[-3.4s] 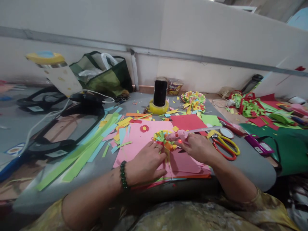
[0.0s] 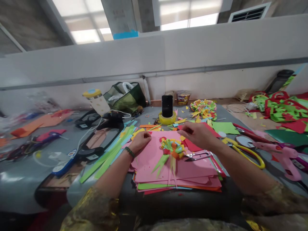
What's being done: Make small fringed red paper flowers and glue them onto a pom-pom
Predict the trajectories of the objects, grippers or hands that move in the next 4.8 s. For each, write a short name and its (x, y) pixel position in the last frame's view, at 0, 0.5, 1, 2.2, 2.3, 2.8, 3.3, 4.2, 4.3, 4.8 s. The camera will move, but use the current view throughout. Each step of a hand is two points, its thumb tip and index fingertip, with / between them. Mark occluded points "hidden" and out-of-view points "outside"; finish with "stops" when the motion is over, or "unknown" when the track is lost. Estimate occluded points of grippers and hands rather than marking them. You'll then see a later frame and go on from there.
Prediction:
multicolored paper pom-pom with ribbon tails: (172, 148) (172, 148) (172, 148) (173, 149) (172, 149) (170, 146) (169, 146) (174, 147) (174, 144) (169, 131)
small fringed red paper flower: (163, 140) (163, 140) (165, 139) (168, 146) (168, 147) (170, 146) (169, 147) (172, 147) (172, 145) (171, 134)
left hand: (150, 138)/(150, 140) (161, 139)/(158, 140) (160, 136)/(159, 140) (168, 142)/(166, 139) (168, 143)/(166, 140) (166, 146)/(165, 144) (165, 147)/(165, 143) (166, 146)/(167, 138) (166, 144)/(166, 135) (169, 136)/(168, 133)
right hand: (178, 131)/(185, 136) (175, 133)/(178, 135) (177, 132)/(179, 135) (173, 146)/(172, 144) (173, 146)/(172, 144) (174, 143)/(172, 143) (174, 143)/(172, 144) (172, 142)/(170, 134) (172, 137)/(172, 131) (174, 137)/(171, 125)

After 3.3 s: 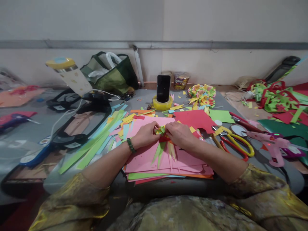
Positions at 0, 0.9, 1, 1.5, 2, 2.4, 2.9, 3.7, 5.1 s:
multicolored paper pom-pom with ribbon tails: (163, 134) (168, 135) (168, 133) (163, 119) (164, 122) (164, 123) (164, 123) (164, 124) (163, 121)
small fringed red paper flower: (164, 137) (166, 137) (166, 135) (164, 123) (164, 125) (164, 125) (165, 125) (164, 126) (164, 123)
left hand: (159, 135)/(159, 131) (160, 134)/(161, 126) (160, 132)/(160, 122) (165, 125)/(163, 121) (166, 125)/(165, 124) (166, 126)/(164, 124) (166, 126)/(163, 123) (166, 130)/(163, 125) (165, 129)/(162, 119)
right hand: (169, 131)/(166, 132) (167, 130)/(165, 122) (167, 125)/(167, 118) (170, 125)/(167, 112) (164, 129)/(163, 117) (164, 129)/(164, 119) (165, 129)/(165, 123) (165, 127)/(163, 117) (167, 126)/(167, 115)

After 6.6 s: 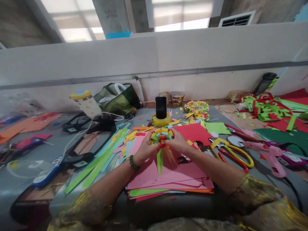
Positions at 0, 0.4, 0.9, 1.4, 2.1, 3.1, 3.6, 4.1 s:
multicolored paper pom-pom with ribbon tails: (162, 136) (162, 137) (158, 135) (158, 135) (144, 125) (144, 124) (160, 134) (159, 130)
small fringed red paper flower: (163, 138) (162, 139) (158, 135) (158, 134) (144, 124) (144, 123) (161, 136) (160, 132)
left hand: (163, 143)/(159, 133) (164, 144)/(160, 133) (160, 139)/(155, 131) (161, 140)/(158, 132) (147, 131)/(144, 127) (148, 129)/(144, 126) (162, 141)/(157, 132) (162, 140)/(158, 135)
right hand: (164, 142)/(164, 132) (164, 141)/(164, 133) (161, 139)/(161, 137) (161, 139)/(161, 137) (172, 157)/(164, 145) (177, 150)/(181, 147) (161, 154)/(163, 147) (164, 133)/(166, 128)

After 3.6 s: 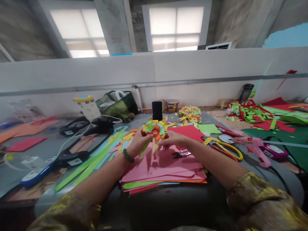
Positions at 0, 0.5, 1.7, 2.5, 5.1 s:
multicolored paper pom-pom with ribbon tails: (155, 129) (154, 126) (163, 125) (147, 124) (190, 112)
small fringed red paper flower: (156, 130) (155, 128) (162, 126) (148, 125) hidden
left hand: (156, 134)/(152, 128) (157, 134)/(154, 131) (162, 139)/(160, 141) (147, 129)/(144, 129) (161, 156)/(163, 161)
right hand: (155, 145)/(158, 142) (159, 129)/(161, 126) (163, 129)/(165, 125) (166, 122)/(168, 121) (173, 132)/(173, 137)

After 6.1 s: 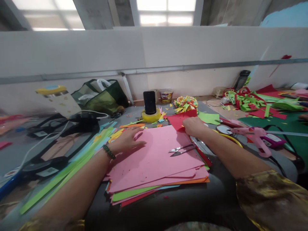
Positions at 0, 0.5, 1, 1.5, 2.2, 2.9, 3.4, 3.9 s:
red paper sheet with cutouts: (181, 120) (182, 126) (169, 135) (153, 145) (154, 150) stops
left hand: (147, 143)/(145, 132) (145, 146)/(144, 132) (146, 144)/(146, 132) (150, 143)/(146, 126) (151, 155)/(152, 139) (151, 156)/(152, 140) (152, 158)/(155, 141) (152, 157)/(155, 143)
right hand: (187, 127)/(184, 128) (180, 132)/(183, 129) unknown

